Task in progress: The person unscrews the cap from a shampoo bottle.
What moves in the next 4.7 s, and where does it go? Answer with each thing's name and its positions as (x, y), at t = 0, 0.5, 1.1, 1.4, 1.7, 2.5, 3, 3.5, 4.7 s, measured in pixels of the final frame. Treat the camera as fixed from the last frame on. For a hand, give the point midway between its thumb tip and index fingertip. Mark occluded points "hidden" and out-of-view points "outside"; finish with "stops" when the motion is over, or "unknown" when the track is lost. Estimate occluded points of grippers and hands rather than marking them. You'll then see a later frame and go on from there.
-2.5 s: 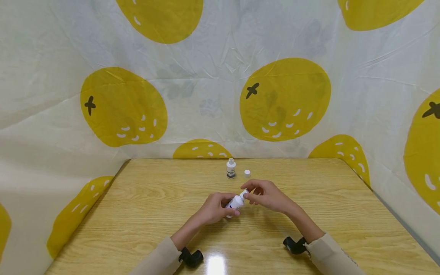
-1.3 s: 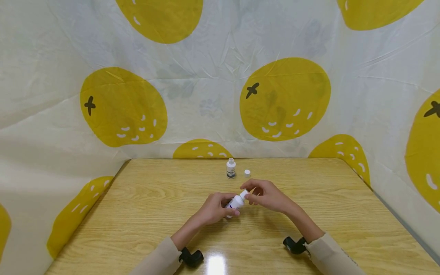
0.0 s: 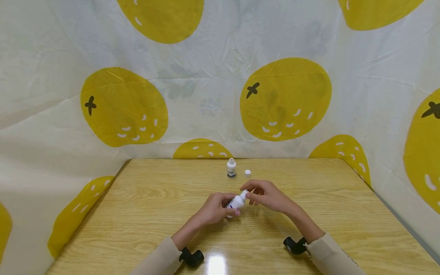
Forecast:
small white shampoo bottle: (234, 205) (235, 205) (235, 205) (235, 205) (235, 205) (235, 205) (234, 205) (234, 205) (215, 184)
left hand: (246, 209) (247, 209) (246, 208) (246, 208) (246, 208) (246, 208) (246, 208) (246, 208) (223, 182)

